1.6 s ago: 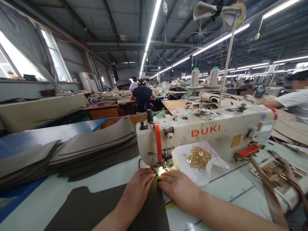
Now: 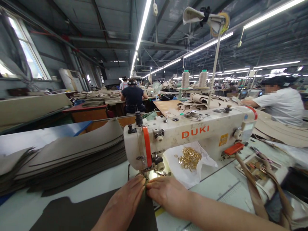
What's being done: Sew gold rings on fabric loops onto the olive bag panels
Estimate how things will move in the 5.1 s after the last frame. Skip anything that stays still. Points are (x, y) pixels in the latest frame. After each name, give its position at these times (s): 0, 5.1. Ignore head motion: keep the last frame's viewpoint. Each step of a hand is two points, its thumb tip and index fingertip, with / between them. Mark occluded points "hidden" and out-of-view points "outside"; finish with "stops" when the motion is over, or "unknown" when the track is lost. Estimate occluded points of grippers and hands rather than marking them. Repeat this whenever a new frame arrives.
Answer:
olive bag panel: (91, 217) (120, 198)

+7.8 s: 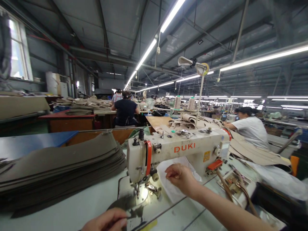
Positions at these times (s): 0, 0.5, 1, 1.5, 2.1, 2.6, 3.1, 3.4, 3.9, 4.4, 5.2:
gold ring: (167, 177) (143, 202) (135, 212) (135, 209) (133, 214) (132, 215) (131, 216) (131, 217) (131, 216) (127, 228) (128, 221)
olive fabric loop: hidden (129, 217) (128, 214) (129, 214) (129, 214) (129, 215) (128, 215) (128, 217) (127, 217) outside (128, 224)
right hand: (171, 179)/(165, 177) (147, 205)/(145, 208) (137, 211)/(136, 212) (137, 210)/(137, 207) (135, 212)/(135, 214) (134, 211)/(133, 216) (134, 216)/(132, 215) (129, 220)/(133, 219) (133, 216)/(133, 218) outside/(129, 227) (135, 230)/(132, 229)

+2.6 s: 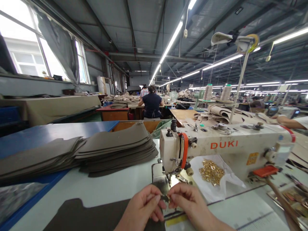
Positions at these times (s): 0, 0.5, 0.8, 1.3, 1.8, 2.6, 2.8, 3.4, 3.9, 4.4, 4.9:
olive bag panel: (106, 218) (106, 218) (106, 218) (106, 218) (106, 218) (106, 218) (106, 218) (106, 218) (106, 218) (106, 218) (104, 226)
gold ring: (167, 199) (166, 199) (165, 199) (166, 199) (163, 208) (163, 202) (163, 203) (166, 199) (166, 199) (165, 198) (168, 199)
olive fabric loop: (164, 198) (163, 197) (164, 199) (163, 199) (161, 210) (164, 205) (164, 206) (165, 201) (165, 200) (164, 200) (169, 201)
left hand: (164, 193)/(161, 198) (162, 193)/(160, 199) (167, 198)/(164, 204) (165, 196)/(164, 200) (163, 213)/(160, 209) (159, 208)/(159, 210) (159, 208)/(160, 211) (165, 205)/(162, 202) (162, 204)/(159, 202) (162, 205)/(158, 206) (150, 205)/(153, 191)
right hand: (170, 196)/(167, 199) (169, 200)/(166, 198) (165, 202)/(167, 201) (168, 200)/(167, 201) (164, 212)/(165, 208) (170, 212)/(168, 211) (168, 211)/(168, 211) (170, 205)/(171, 207) (169, 205)/(169, 203) (169, 204)/(168, 210) (175, 207)/(173, 210)

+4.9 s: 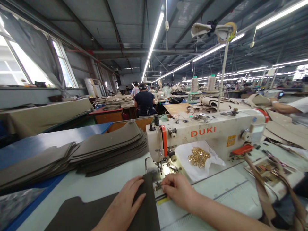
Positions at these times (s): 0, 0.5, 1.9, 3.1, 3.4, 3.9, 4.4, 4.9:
olive bag panel: (102, 215) (111, 218) (113, 219) (116, 212) (115, 212) (122, 200) (128, 191) (126, 193)
left hand: (142, 192)/(145, 181) (149, 193)/(154, 193) (154, 187)/(157, 194) (156, 184)/(159, 191) (155, 186)/(160, 190) (158, 177)/(163, 183) (158, 170)/(163, 174) (158, 170)/(162, 173)
right hand: (165, 190)/(162, 193) (155, 186)/(156, 188) (170, 203)/(169, 202) (161, 205)/(162, 206) (161, 199)/(161, 200) (164, 191)/(165, 191) (164, 183)/(164, 182) (165, 182)/(165, 182)

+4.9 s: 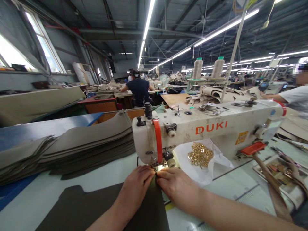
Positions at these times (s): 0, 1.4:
olive bag panel: (106, 210) (111, 195)
left hand: (151, 173)/(156, 177) (144, 183)/(153, 176)

